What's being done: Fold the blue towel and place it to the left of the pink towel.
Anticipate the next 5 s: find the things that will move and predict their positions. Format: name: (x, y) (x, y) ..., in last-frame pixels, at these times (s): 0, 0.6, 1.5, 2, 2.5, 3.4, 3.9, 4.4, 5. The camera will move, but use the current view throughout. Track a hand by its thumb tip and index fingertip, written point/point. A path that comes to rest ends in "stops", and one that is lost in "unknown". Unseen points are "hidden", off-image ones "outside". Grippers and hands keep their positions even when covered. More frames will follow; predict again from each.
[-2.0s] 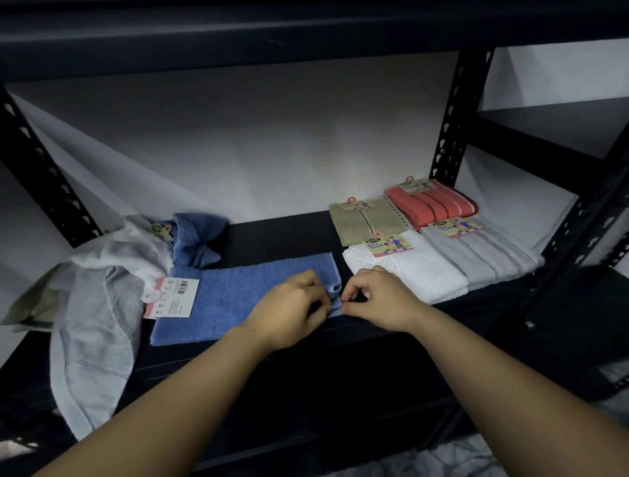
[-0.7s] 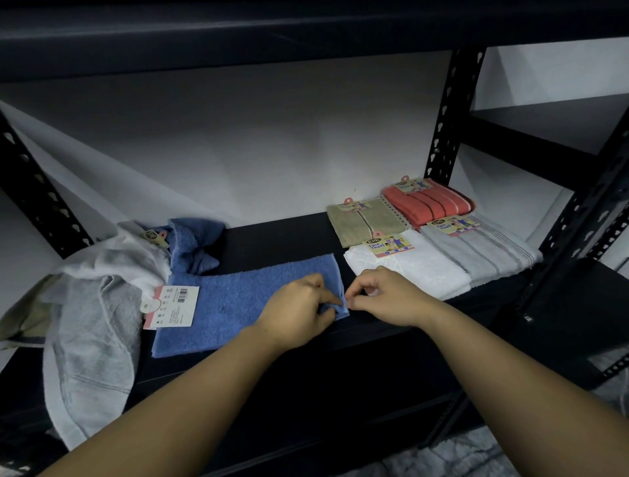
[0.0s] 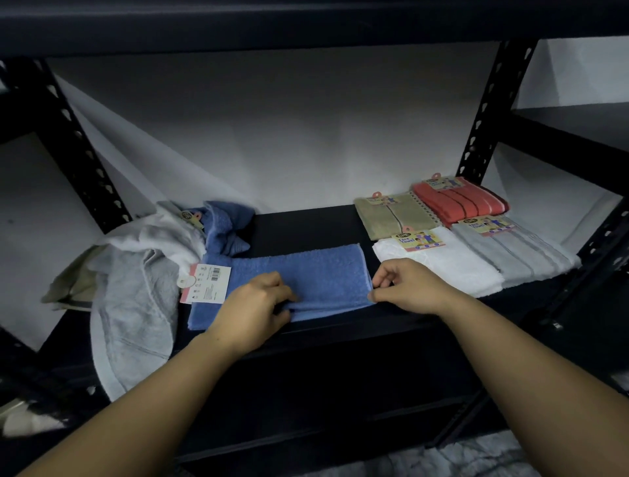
blue face towel with label: (285, 283) (284, 286) (299, 281) (286, 287) (285, 286) (340, 266) (318, 278) (293, 294) (292, 279)
left hand: (287, 311)/(293, 303) (193, 324)/(200, 315) (228, 283)/(231, 268) (238, 284)/(233, 258) (245, 289)/(236, 260) (315, 290)/(328, 270) (280, 274)/(283, 252) (263, 311)/(253, 260) (261, 313)/(251, 257)
right hand: (368, 299)/(375, 290) (372, 299)/(376, 289) (243, 272)/(251, 249) (313, 274)/(333, 248) (342, 263)/(368, 264) (362, 221)/(362, 212) (320, 240)/(311, 220) (261, 281)/(268, 256) (258, 282)/(261, 268)

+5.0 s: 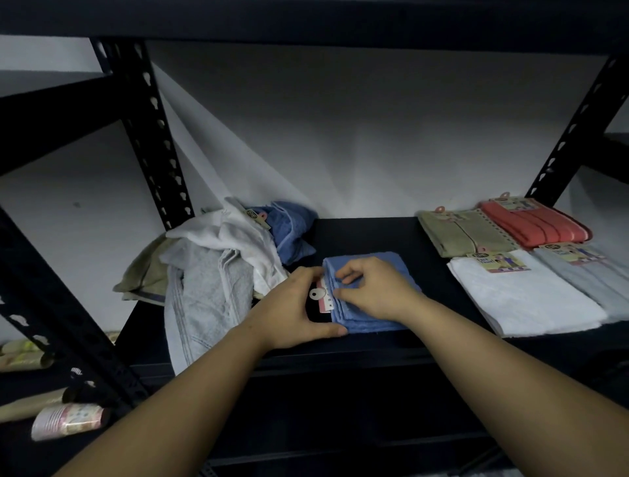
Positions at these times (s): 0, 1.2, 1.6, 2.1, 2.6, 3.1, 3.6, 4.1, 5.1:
blue face towel with label: (374, 292) (374, 292) (365, 300) (379, 304) (440, 267) (456, 247) (453, 236) (453, 222) (453, 215)
left hand: (346, 326)/(328, 265) (306, 272)/(310, 257) (307, 278)/(315, 262) (337, 316)/(342, 299) (375, 235)/(368, 240) (387, 257)/(365, 225) (429, 264)/(413, 236) (431, 242)/(414, 218) (434, 256)/(420, 227)
right hand: (334, 292)/(335, 277) (312, 288)/(325, 258) (311, 360)/(337, 280) (380, 301)/(373, 284) (426, 245)/(424, 233) (422, 244)/(423, 226) (446, 241)/(448, 226) (450, 241)/(446, 227) (468, 264)/(472, 240)

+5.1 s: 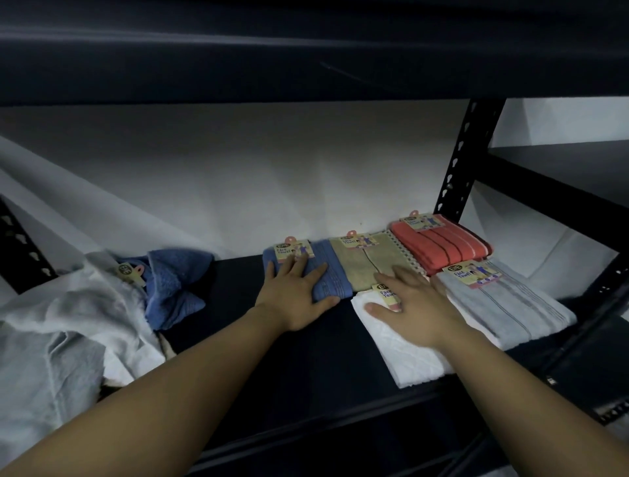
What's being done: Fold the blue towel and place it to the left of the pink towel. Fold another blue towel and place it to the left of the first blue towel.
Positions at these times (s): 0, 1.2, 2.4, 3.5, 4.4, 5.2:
blue face towel with label: (310, 269) (292, 283) stops
blue face towel with label: (172, 285) (177, 271) (234, 339) (229, 395) outside outside
left hand: (337, 295)/(326, 261) (190, 295)/(185, 283) (215, 306)/(200, 300) (190, 303)/(199, 300) (127, 385)/(184, 363) (217, 374)/(212, 368)
right hand: (368, 302)/(376, 271) (260, 305)/(278, 267) (261, 305)/(282, 283) (243, 316)/(240, 315) (280, 307)/(254, 314) (188, 406)/(181, 380)

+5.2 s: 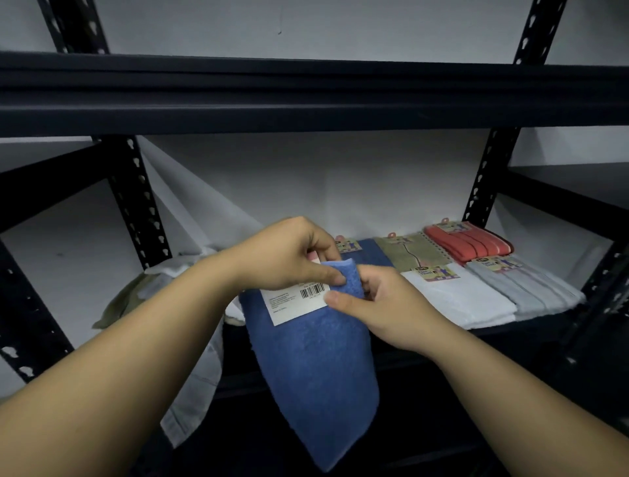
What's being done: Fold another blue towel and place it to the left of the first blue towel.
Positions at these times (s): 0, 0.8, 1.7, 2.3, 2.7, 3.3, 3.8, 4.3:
blue face towel with label: (314, 359) (308, 319) (318, 330) (333, 320) (313, 316) (315, 315) (314, 315) (314, 321)
left hand: (342, 277)/(338, 275) (270, 227)/(256, 233) (270, 311)/(260, 305) (308, 318)/(310, 307) (376, 316)/(368, 319) (372, 316)/(387, 325) (394, 318)/(387, 323) (404, 338)/(400, 336)
right hand: (326, 294)/(320, 281) (382, 366)/(381, 363) (343, 314)/(350, 296) (374, 300)/(372, 293) (416, 324)/(416, 324) (411, 334)/(417, 330) (405, 337)/(411, 331) (416, 336)/(411, 332)

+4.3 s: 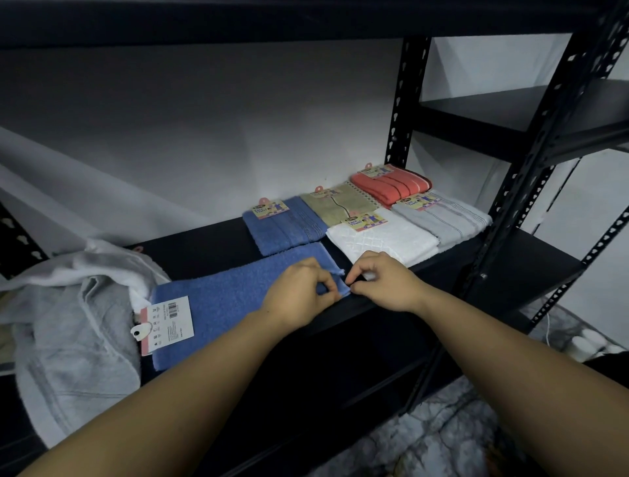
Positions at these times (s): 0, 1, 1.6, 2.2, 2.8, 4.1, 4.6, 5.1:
blue face towel with label: (244, 298) (245, 300) (252, 295) (252, 300) (257, 298) (275, 286) (305, 264) (278, 288)
left hand: (340, 293)/(337, 292) (336, 290)/(344, 284) (271, 319)/(277, 310) (207, 348)/(206, 342) (200, 302)/(191, 279) (251, 311)/(260, 290) (296, 294)/(300, 272) (236, 327)/(220, 281)
right hand: (353, 288)/(347, 285) (345, 283)/(346, 287) (343, 288)/(351, 289) (343, 283)/(346, 281) (226, 296)/(234, 269) (302, 243)/(310, 205) (307, 223)/(299, 210) (256, 271)/(240, 249)

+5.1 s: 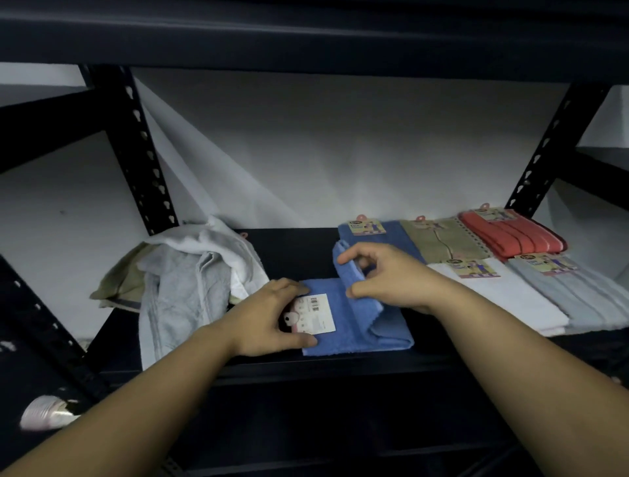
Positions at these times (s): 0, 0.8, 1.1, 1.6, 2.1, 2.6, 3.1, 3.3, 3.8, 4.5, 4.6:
blue face towel with label: (364, 315) (340, 317) (345, 314) (352, 310) (349, 310) (345, 311) (357, 297) (362, 285) (394, 256) (381, 242) (381, 241)
left hand: (314, 339)/(308, 287) (313, 351)/(301, 272) (316, 328)/(311, 286) (288, 287)/(289, 270) (287, 283)/(289, 272) (285, 308)/(309, 282) (322, 284)/(317, 283) (342, 247)/(339, 247) (361, 236)/(362, 239) (353, 226)/(352, 232) (353, 226)/(350, 231)
right hand: (348, 292)/(338, 264) (317, 287)/(320, 276) (328, 305)/(339, 274) (289, 308)/(302, 274) (288, 301)/(304, 273) (302, 339)/(305, 302) (369, 257)/(355, 253) (382, 244)/(376, 248) (411, 223)/(402, 227) (396, 225)/(406, 217) (395, 226)/(406, 217)

